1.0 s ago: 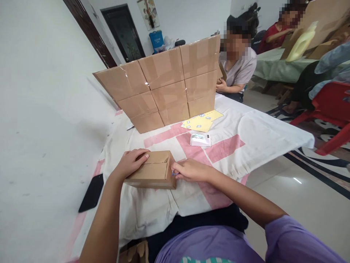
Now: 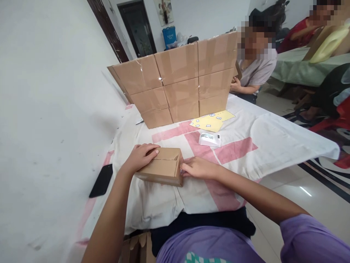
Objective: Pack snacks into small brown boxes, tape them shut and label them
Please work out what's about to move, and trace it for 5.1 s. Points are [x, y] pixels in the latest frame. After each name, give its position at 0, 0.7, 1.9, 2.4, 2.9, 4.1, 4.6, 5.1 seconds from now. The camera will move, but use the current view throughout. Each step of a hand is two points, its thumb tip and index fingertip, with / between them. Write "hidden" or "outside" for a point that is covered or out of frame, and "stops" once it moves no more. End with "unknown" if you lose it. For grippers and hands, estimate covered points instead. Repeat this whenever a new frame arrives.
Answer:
small brown cardboard box: hidden hidden hidden hidden [141, 98] [145, 167] [157, 179] [154, 176]
white Super Meal snack bag: hidden hidden hidden hidden hidden [108, 147] [156, 164] [160, 163]
right hand: [184, 175]/[183, 174] [179, 172]/[178, 154] unknown

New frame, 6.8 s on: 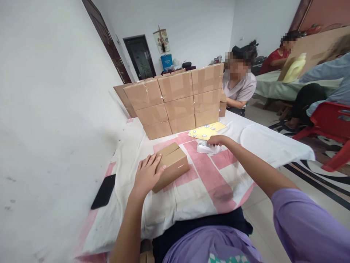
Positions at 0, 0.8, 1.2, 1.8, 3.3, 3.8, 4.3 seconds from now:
small white tape dispenser: [206, 148] [211, 143] [215, 140] [215, 139] [217, 151] stops
strip of clear tape: hidden hidden hidden hidden [236, 156] [239, 160] [241, 162]
left hand: [162, 166]/[161, 155] [163, 165]/[161, 156] [163, 165]/[160, 155] [208, 140]/[214, 129] [212, 156]/[212, 144] [215, 153]/[213, 146] [215, 154]/[215, 146]
right hand: [208, 145]/[211, 146] [214, 137]/[216, 139] [215, 139]/[216, 142] [211, 146]/[210, 149] [240, 159]/[251, 165] [248, 166]/[258, 172] [253, 171]/[261, 173]

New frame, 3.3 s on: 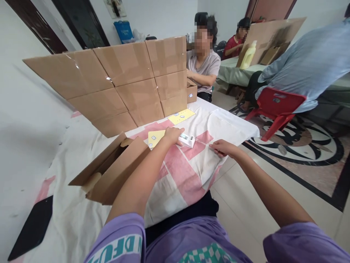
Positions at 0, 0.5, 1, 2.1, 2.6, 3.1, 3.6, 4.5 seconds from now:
strip of clear tape: [203, 143] [206, 147] [208, 148] [211, 151] [214, 153] [214, 150] [213, 148] [198, 139]
right hand: [207, 146]/[216, 150] [214, 151]/[222, 156] [218, 155]/[224, 157] [219, 156]/[227, 159] [226, 158]/[231, 161] [226, 151]/[234, 153] [221, 152]/[230, 155] [195, 139]/[201, 143]

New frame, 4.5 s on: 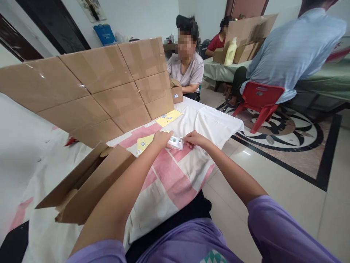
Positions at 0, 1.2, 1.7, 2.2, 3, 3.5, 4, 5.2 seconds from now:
small brown cardboard box: [87, 185] [87, 185] [87, 185] [87, 185] [56, 209] [67, 205] [75, 207] [72, 205]
small white tape dispenser: [176, 142] [175, 130] [185, 128] [179, 128] stops
strip of clear tape: [184, 140] [208, 149] [198, 135] [123, 162] [96, 163] [101, 178] [94, 187] [84, 190]
left hand: [172, 145]/[170, 137] [176, 136]/[174, 127] [184, 130]/[183, 124] [124, 197]/[127, 191] [71, 194]/[64, 177] [97, 195]/[92, 180] [99, 199]/[97, 182] [107, 192]/[96, 182]
right hand: [182, 140]/[187, 144] [207, 150]/[209, 153] [198, 145]/[198, 142] [117, 180]/[123, 161] [75, 185]/[88, 158] [80, 188]/[76, 165] [86, 190]/[57, 177] [96, 193]/[60, 209]

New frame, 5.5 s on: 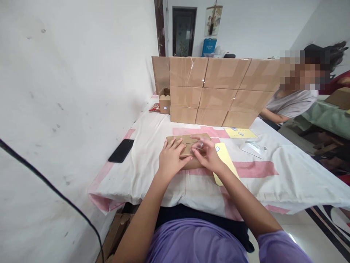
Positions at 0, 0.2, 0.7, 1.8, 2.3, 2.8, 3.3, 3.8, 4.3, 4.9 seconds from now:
small brown cardboard box: [188, 150] [188, 150] [190, 151] [189, 151] [189, 152] [189, 151] [182, 138] [182, 133] stops
strip of clear tape: [196, 145] [196, 143] [191, 134] [187, 142] [187, 144] [189, 142] [183, 130] stops
left hand: [190, 156]/[186, 147] [190, 157]/[186, 147] [191, 157]/[187, 147] [191, 156]/[186, 146] [191, 157]/[187, 147] [194, 156]/[197, 144] [187, 143]/[191, 138] [207, 156]/[212, 158] [225, 159]/[220, 146] [224, 159]/[221, 153]
right hand: [195, 151]/[198, 140] [195, 146]/[201, 132] [191, 127]/[192, 126] [184, 134]/[185, 127] [185, 133]/[185, 132] [186, 136]/[192, 139] [226, 150]/[228, 149] [224, 157]/[228, 154] [226, 157]/[223, 160] [225, 153]/[223, 158]

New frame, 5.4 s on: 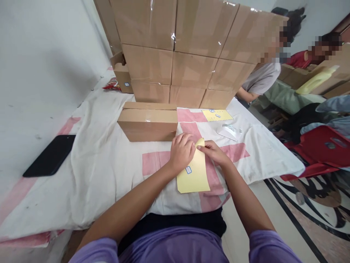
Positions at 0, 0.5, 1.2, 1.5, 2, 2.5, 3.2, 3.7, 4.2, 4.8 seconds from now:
small brown cardboard box: [149, 122] [149, 122] [149, 122] [149, 122] [149, 122] [149, 122] [149, 122] [149, 122] [146, 125] [143, 127]
yellow label sheet: [193, 169] [203, 141] [192, 120] [192, 122] [193, 124] [192, 121] [190, 117] stops
strip of clear tape: [148, 118] [148, 118] [148, 118] [148, 118] [148, 118] [148, 118] [148, 118] [148, 118] [145, 122] [142, 126]
small white blue-bordered label: [194, 144] [191, 143] [189, 144] [189, 144] [190, 146] [189, 145] [182, 137] [193, 122] [176, 123] [185, 118]
left hand: [193, 144]/[195, 146] [187, 140]/[190, 142] [185, 141]/[189, 145] [185, 141]/[189, 147] [185, 143]/[188, 148] [183, 143]/[186, 147] [177, 137]/[180, 143] [172, 133]/[175, 133] unknown
right hand: [197, 149]/[199, 153] [206, 128]/[207, 123] [189, 114]/[188, 111] [185, 113]/[188, 109] [184, 115]/[187, 111] [186, 112]/[188, 111] [186, 126]/[184, 133] [191, 122]/[192, 127] [178, 128]/[178, 130] [186, 122]/[183, 122]

